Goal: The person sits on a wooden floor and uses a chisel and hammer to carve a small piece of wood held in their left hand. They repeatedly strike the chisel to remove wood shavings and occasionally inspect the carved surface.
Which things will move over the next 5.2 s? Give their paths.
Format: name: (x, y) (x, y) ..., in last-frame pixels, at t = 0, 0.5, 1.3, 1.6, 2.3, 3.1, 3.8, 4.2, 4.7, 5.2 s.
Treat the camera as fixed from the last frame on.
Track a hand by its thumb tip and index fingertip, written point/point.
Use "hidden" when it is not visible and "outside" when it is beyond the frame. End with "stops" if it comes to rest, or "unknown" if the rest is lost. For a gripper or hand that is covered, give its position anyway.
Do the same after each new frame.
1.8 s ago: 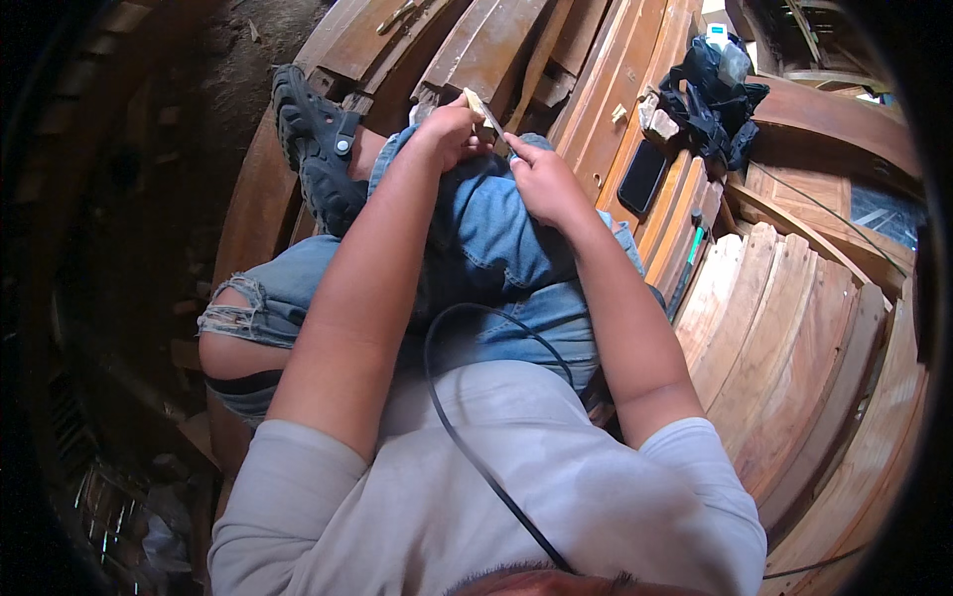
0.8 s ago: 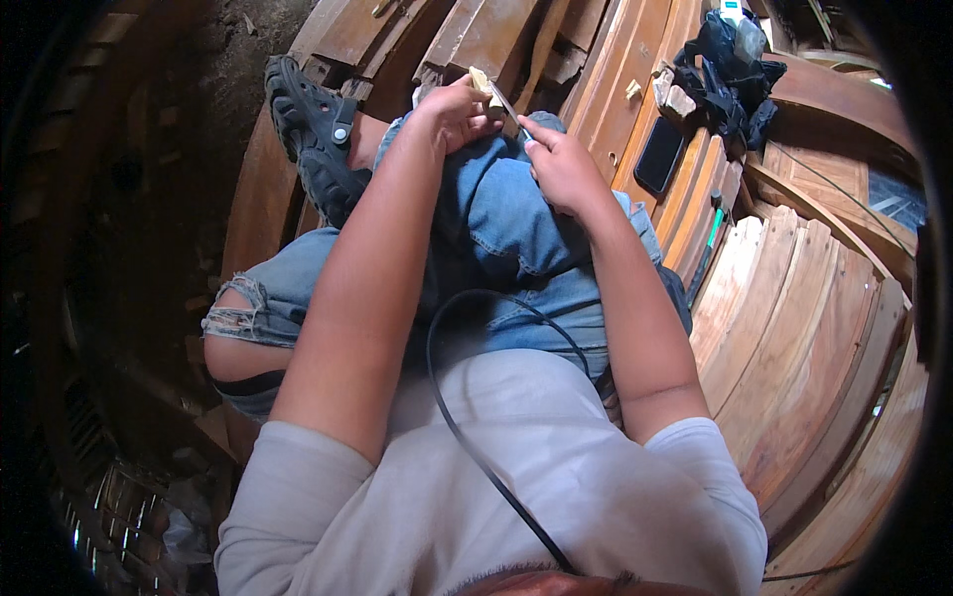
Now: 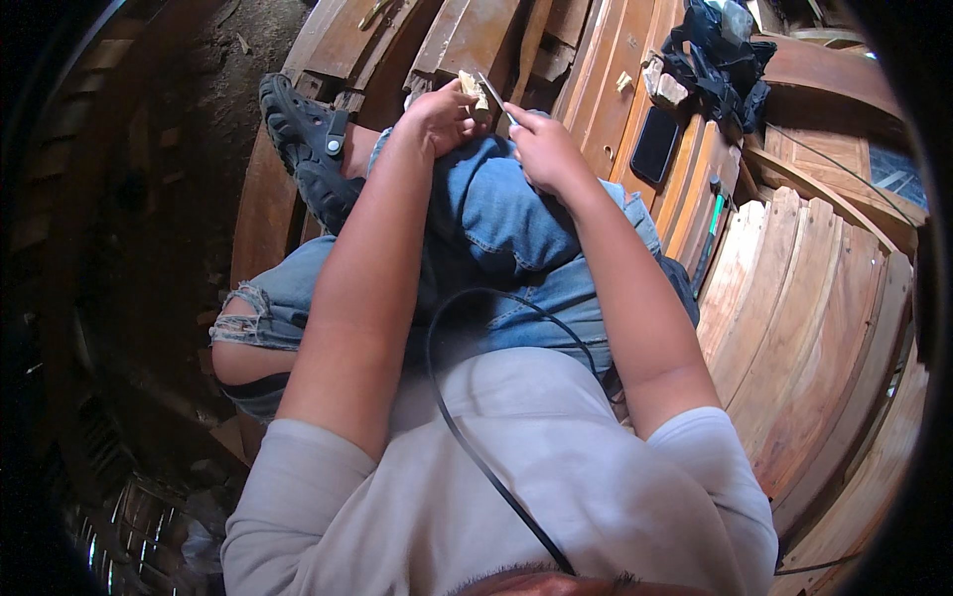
blue-handled chisel: (509, 118) (513, 128) (495, 111) (514, 119) (504, 121) (494, 111) (493, 107) (508, 119) (490, 106) (501, 116)

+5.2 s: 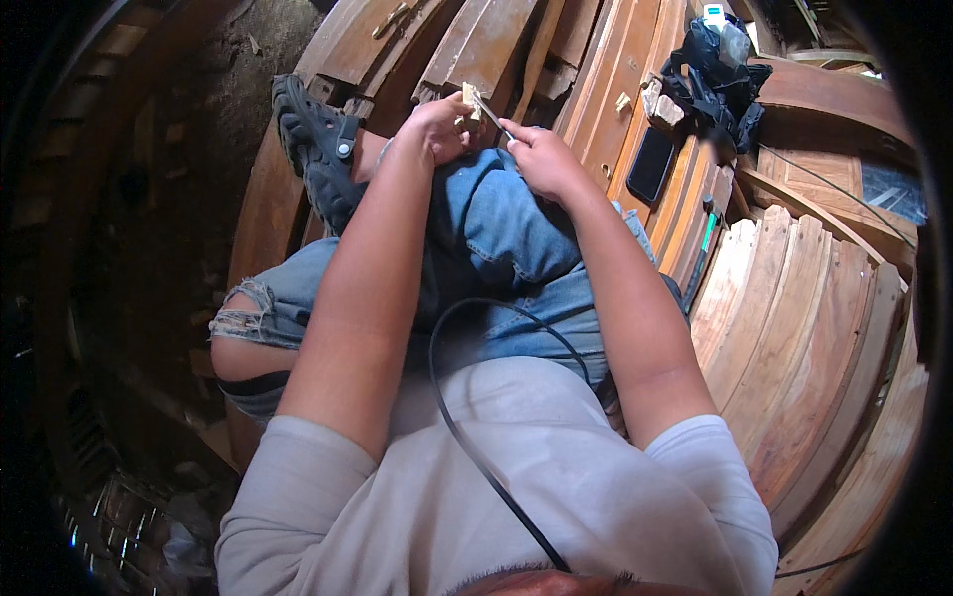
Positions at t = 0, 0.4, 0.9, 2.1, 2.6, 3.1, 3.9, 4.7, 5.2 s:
small pale wood piece: (471, 101) (468, 102) (465, 101) (471, 105) (470, 94) (449, 92) (460, 100) (466, 112) (450, 107)
blue-handled chisel: (503, 131) (491, 122) (487, 119) (509, 105) (545, 117) (499, 134) (504, 138) (536, 150) (564, 66)
left hand: (469, 105)/(479, 98) (467, 103)/(475, 96) (463, 104)/(471, 92) (465, 106)/(475, 93) (451, 98)/(475, 98) (444, 98)/(460, 101) (471, 109)/(476, 111) (459, 108)/(460, 96) (457, 120)/(450, 95)
right hand: (511, 142)/(500, 119) (502, 147)/(494, 121) (499, 148)/(491, 126) (514, 130)/(509, 107) (540, 140)/(539, 116) (512, 157)/(498, 130) (517, 160)/(507, 138) (548, 151)/(527, 129) (544, 73)/(552, 59)

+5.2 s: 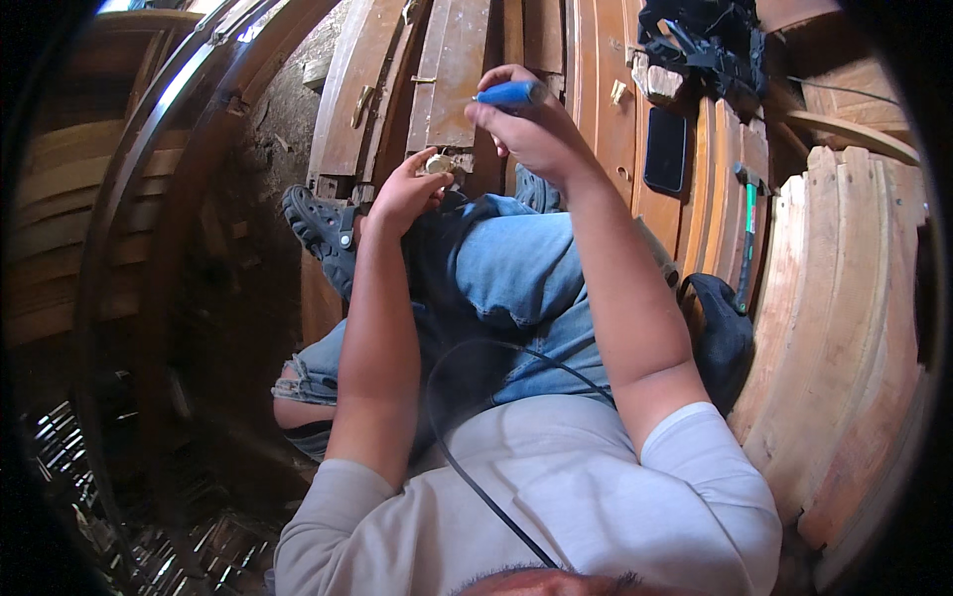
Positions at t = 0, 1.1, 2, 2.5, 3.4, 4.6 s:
small pale wood piece: (441, 165) (441, 152) (444, 152) (435, 146) (442, 144) (448, 150)
blue-handled chisel: (494, 97) (479, 92) (457, 101) (450, 104) (453, 83) (459, 98)
left hand: (448, 178)/(441, 153) (439, 161)/(429, 136) (445, 162)/(435, 136) (443, 155)/(432, 132) (441, 149)/(435, 126) (451, 154)/(444, 131)
right hand: (473, 116)/(484, 95) (459, 111)/(473, 88) (442, 124)/(456, 98) (437, 124)/(450, 100) (433, 104)/(445, 86) (441, 109)/(449, 84)

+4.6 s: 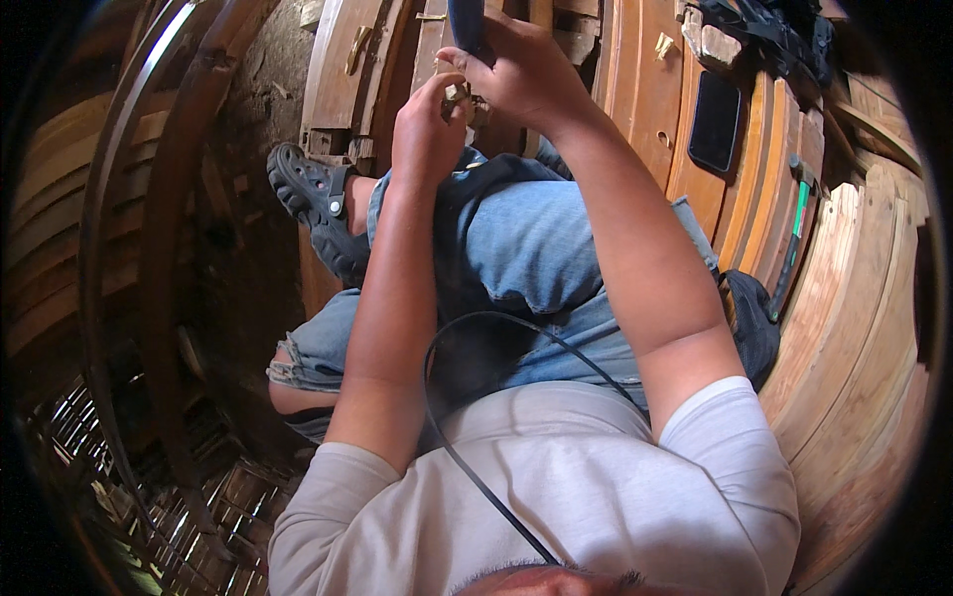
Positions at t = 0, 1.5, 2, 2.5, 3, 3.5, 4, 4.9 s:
small pale wood piece: (459, 97) (466, 89) (483, 81) (479, 77) hidden hidden hidden hidden
blue-handled chisel: (469, 37) (470, 37) (504, 23) (510, 20) (512, 5) (484, 47) (490, 39) (522, 21)
green-handled claw hammer: (797, 226) (797, 226) (810, 216) hidden outside outside outside outside
left hand: (462, 102)/(454, 75) (478, 92)/(465, 76) (493, 88)/(479, 72) (491, 86)/(477, 80) (493, 87)/(481, 79) (481, 86)/(475, 78) (495, 81)/(479, 83) (498, 79)/(484, 81)
right hand: (446, 52)/(457, 21) (622, 54)/(643, 34) (794, 230)/(804, 237) (818, 46)/(800, 13) outside (453, 49)/(461, 13) (469, 29)/(491, 5) outside

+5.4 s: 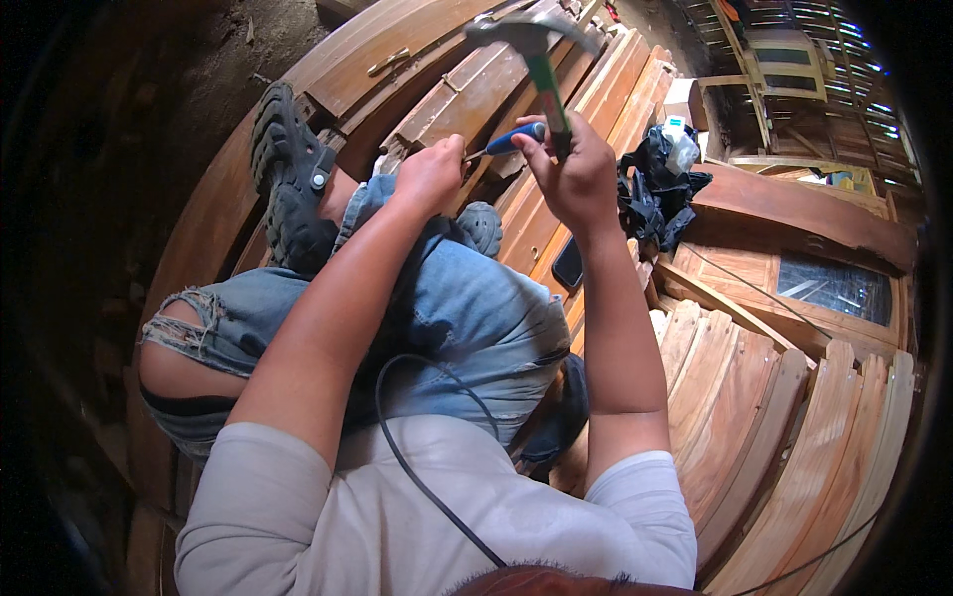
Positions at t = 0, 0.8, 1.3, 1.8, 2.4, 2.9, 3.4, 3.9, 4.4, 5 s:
blue-handled chisel: (502, 145) (503, 146) (500, 143) (501, 140) (504, 140) (491, 136) (501, 127) (513, 151) (499, 188) (504, 150)
green-handled claw hammer: (551, 101) (629, 177) (661, 172) (629, 176) (626, 158) (561, 86) (574, 113) (612, 145) (599, 196) (589, 134)
left hand: (463, 160)/(451, 156) (457, 158)/(453, 154) (466, 161)/(452, 153) (468, 160)/(453, 152) (467, 160)/(452, 152) (458, 172)/(450, 148) (453, 142)/(450, 140) (453, 144)/(450, 141) (446, 140)/(446, 141) (454, 145)/(453, 144)
right hand: (519, 137)/(537, 124) (630, 205)/(633, 203) (639, 207)/(638, 205) (620, 209)/(621, 208) (615, 192)/(613, 194) (506, 114)/(522, 109) (519, 100)/(538, 93) (554, 133)/(572, 139) (519, 187)/(542, 200) (543, 123)/(555, 129)

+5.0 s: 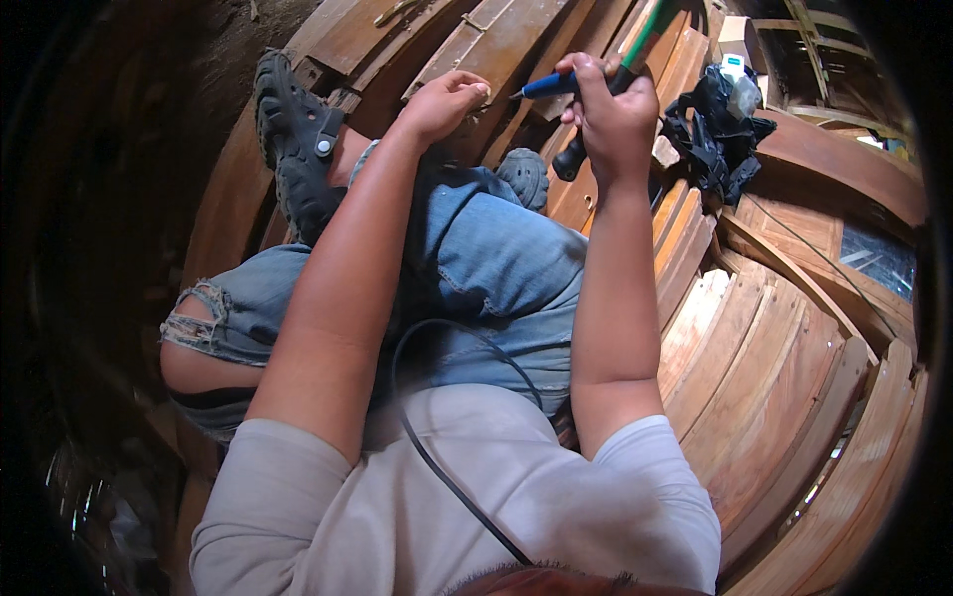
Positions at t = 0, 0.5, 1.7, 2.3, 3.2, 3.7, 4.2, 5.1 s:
blue-handled chisel: (538, 89) (570, 111) (573, 142) (567, 97) (552, 94) (547, 92) (536, 84) (539, 87)
green-handled claw hammer: (631, 60) (674, 110) (692, 127) (683, 91) (668, 82) (666, 77) (639, 58) (633, 55)
left hand: (486, 89)/(486, 88) (494, 92)/(490, 92) (493, 88)/(488, 86) (497, 88)/(492, 90) (497, 89)/(492, 90) (492, 87)/(488, 88) (488, 82)/(484, 81) (509, 102)/(503, 102)
right hand: (580, 56)/(596, 63) (638, 98)/(638, 110) (624, 109)/(659, 125) (614, 62)/(648, 89) (592, 54)/(623, 81) (580, 54)/(617, 78) (565, 48)/(590, 63) (557, 57)/(590, 75)

